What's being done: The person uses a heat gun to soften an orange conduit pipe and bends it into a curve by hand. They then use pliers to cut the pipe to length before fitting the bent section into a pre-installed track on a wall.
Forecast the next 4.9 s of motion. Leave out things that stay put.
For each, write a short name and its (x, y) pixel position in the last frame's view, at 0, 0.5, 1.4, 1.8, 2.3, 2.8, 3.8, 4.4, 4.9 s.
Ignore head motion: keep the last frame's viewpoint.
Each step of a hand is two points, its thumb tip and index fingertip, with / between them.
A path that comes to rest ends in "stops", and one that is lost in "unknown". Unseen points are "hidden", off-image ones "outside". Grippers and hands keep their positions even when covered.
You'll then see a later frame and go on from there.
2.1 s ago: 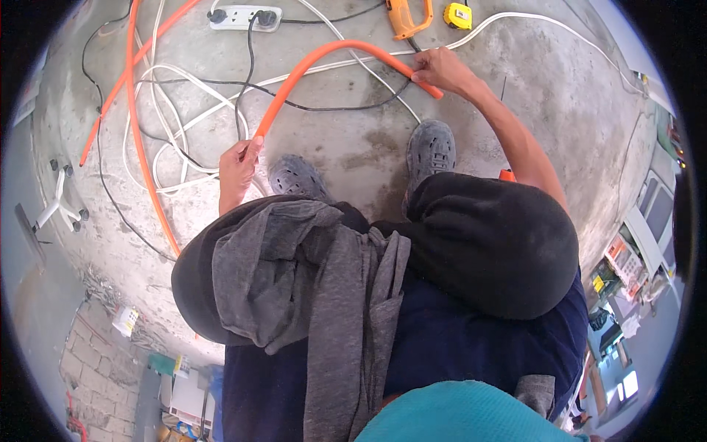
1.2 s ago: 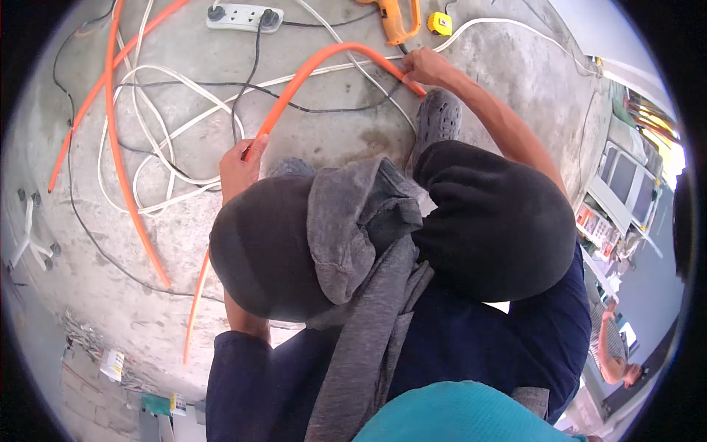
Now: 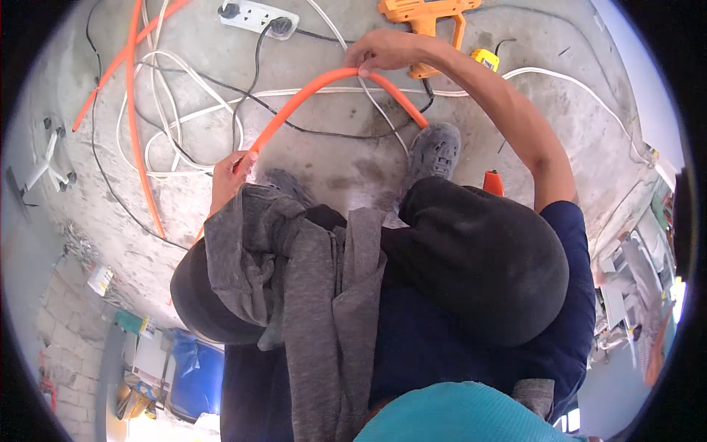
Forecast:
long bent orange conduit pipe: (299, 97) (300, 99) (298, 103) (302, 99) (304, 99) (285, 116) (298, 104) (290, 116) (296, 102)
right hand: (362, 73)/(353, 66) (364, 73)/(357, 66) (401, 95)/(408, 87) (416, 109)/(425, 107) (418, 108)/(424, 105) (379, 66)/(367, 50) (360, 75)/(347, 67) (372, 66)/(357, 54) (421, 69)/(422, 65)

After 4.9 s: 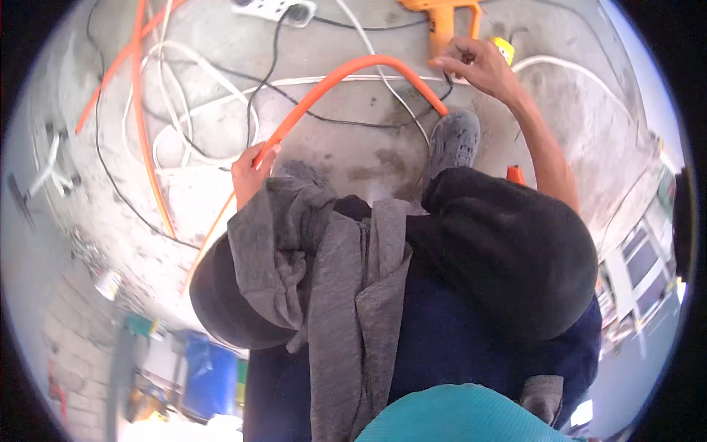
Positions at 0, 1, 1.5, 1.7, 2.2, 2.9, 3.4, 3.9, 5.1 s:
long bent orange conduit pipe: (315, 93) (319, 86) (313, 86) (316, 89) (318, 87) (172, 6) hidden hidden (252, 58)
left hand: (280, 144)/(270, 143) (271, 146)/(266, 141) (273, 147)/(265, 144) (277, 145)/(269, 141) (272, 143)/(264, 141) (126, 109)/(118, 113) unknown
right hand: (443, 58)/(443, 54) (387, 66)/(371, 58) (429, 74)/(429, 59) (445, 110)/(452, 99) (438, 108)/(447, 97) (418, 36)/(409, 16) outside outside (421, 76)/(423, 68)

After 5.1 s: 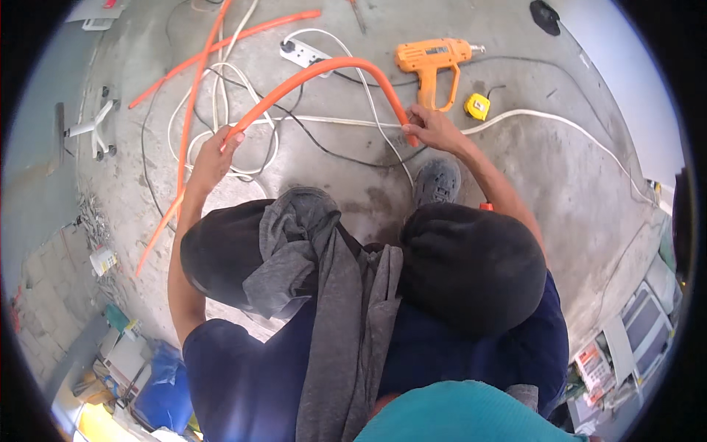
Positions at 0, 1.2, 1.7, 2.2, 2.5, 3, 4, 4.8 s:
long bent orange conduit pipe: (282, 90) (319, 111) (315, 108) (321, 106) (323, 98) (356, 86) (427, 147) (421, 149)
left hand: (242, 131)/(236, 135) (279, 145)/(271, 148) (277, 139)/(271, 144) (281, 139)/(276, 143) (271, 139)/(265, 144) (294, 115)/(283, 119) (392, 145)/(375, 137) (388, 147)/(375, 139)
right hand: (405, 124)/(409, 119) (402, 97)/(399, 87) (385, 98)/(381, 92) (387, 100)/(381, 91) (399, 131)/(407, 120) (439, 165)/(441, 164) (476, 211)/(480, 208) (497, 205)/(499, 193)

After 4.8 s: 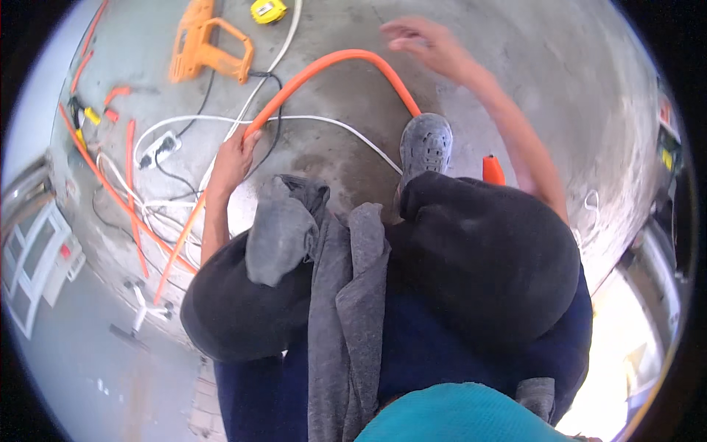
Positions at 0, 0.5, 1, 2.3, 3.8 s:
long bent orange conduit pipe: (288, 90) (295, 73) (285, 84) stops
pliers with red and black handles: hidden hidden hidden (558, 203) (364, 95)
right hand: (400, 44)/(392, 31) (499, 257)/(502, 238) (492, 274)/(493, 246) (549, 238)/(554, 222) (352, 97)/(348, 103)

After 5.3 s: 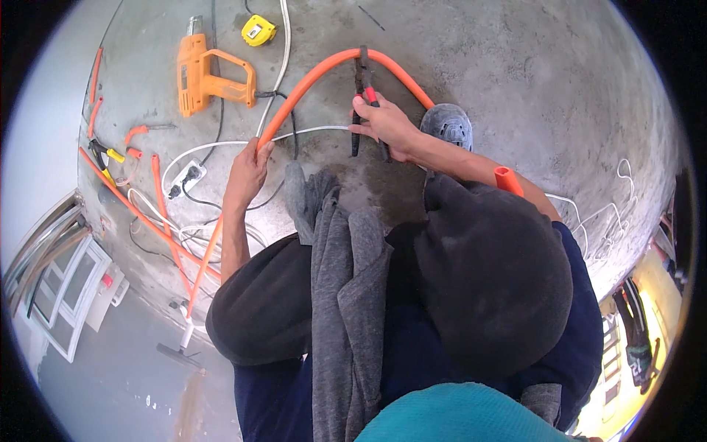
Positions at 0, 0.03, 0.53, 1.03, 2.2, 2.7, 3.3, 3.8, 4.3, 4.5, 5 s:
long bent orange conduit pipe: (291, 102) (291, 102) (291, 102) (290, 101) (268, 88) hidden hidden hidden hidden hidden hidden
pliers with red and black handles: (366, 94) (366, 94) (350, 102) (378, 121) (420, 45) hidden hidden hidden hidden hidden hidden
left hand: (273, 140)/(263, 148) (272, 140)/(263, 148) (273, 140)/(264, 149) (271, 139)/(263, 144) (240, 138)/(232, 144) unknown
right hand: (355, 95)/(354, 99) (354, 94)/(354, 99) (341, 106)/(344, 102) (379, 130)/(368, 136) (410, 69)/(424, 53) unknown

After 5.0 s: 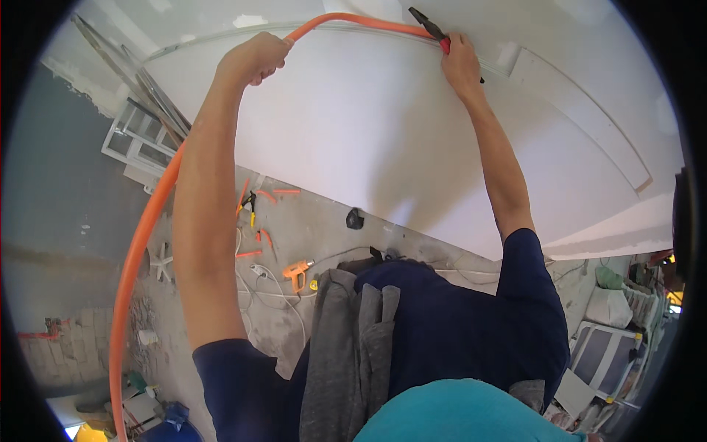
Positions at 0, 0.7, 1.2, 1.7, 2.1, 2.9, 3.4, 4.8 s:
long bent orange conduit pipe: (306, 28) (310, 26) outside outside outside outside outside outside
pliers with red and black handles: (444, 42) (447, 41) (439, 49) (436, 52) (442, 55) (475, 63) (474, 70) (483, 66)
left hand: (289, 39)/(276, 61) (291, 43)/(282, 63) outside outside outside unknown
right hand: (448, 42)/(449, 32) (453, 43)/(451, 35) (452, 54)/(448, 39) (449, 58)/(446, 38) (454, 59)/(450, 40) (468, 53)/(472, 46) (465, 58)/(470, 52) (463, 53)/(474, 54)

